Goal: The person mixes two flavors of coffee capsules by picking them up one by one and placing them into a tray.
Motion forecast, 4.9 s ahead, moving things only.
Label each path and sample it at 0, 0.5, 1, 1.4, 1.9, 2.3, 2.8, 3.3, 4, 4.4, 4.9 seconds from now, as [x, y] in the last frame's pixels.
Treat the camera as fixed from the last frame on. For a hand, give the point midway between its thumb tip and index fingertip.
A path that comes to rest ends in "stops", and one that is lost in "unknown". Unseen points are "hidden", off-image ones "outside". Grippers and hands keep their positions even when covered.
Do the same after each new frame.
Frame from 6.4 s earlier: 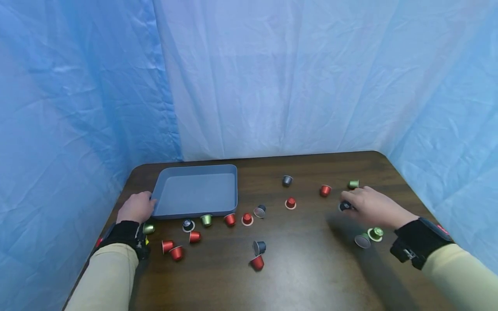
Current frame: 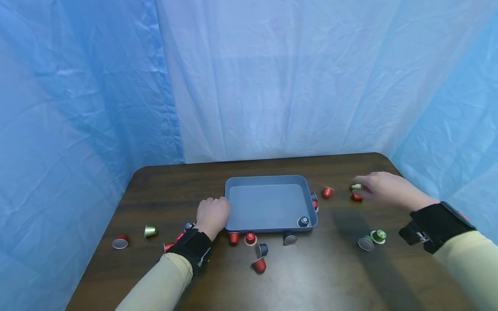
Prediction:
green coffee capsule: [378, 236] [378, 236] [378, 236] [377, 238] [378, 236] [379, 222] [376, 207] [367, 202] [347, 197] [330, 197] [308, 201]
right hand: [350, 190] [374, 215] [374, 236] [374, 240] [372, 236] [372, 224] [370, 209] [361, 203] [343, 200] [325, 200] [302, 202]

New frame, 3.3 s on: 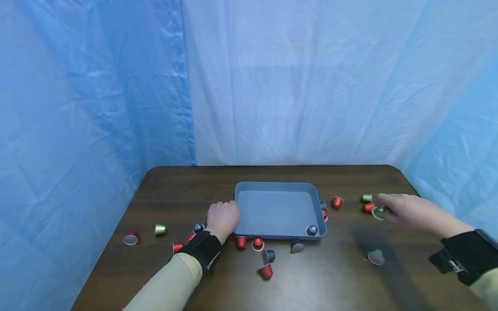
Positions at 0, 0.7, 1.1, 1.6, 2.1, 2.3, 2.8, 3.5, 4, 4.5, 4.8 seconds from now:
green coffee capsule: [379, 212] [358, 206] [340, 205] [317, 208] [311, 211] [309, 215] [303, 223] [301, 231] stops
right hand: [372, 213] [353, 209] [335, 208] [312, 209] [306, 212] [305, 216] [299, 225] [297, 232] [297, 232] [297, 231] [300, 229]

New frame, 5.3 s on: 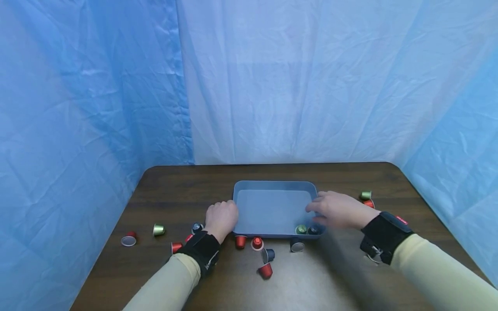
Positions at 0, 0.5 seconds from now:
right hand: [308, 218] [329, 221]

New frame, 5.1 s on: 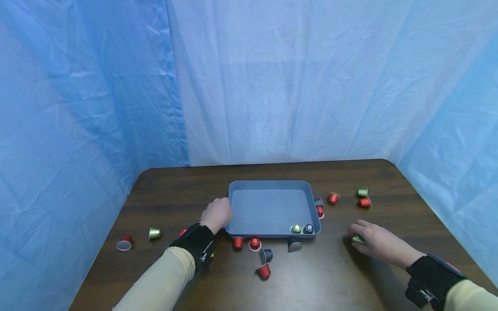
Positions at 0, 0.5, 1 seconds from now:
green coffee capsule: [358, 238] [354, 237] [347, 225]
right hand: [346, 242] [343, 243] [340, 227]

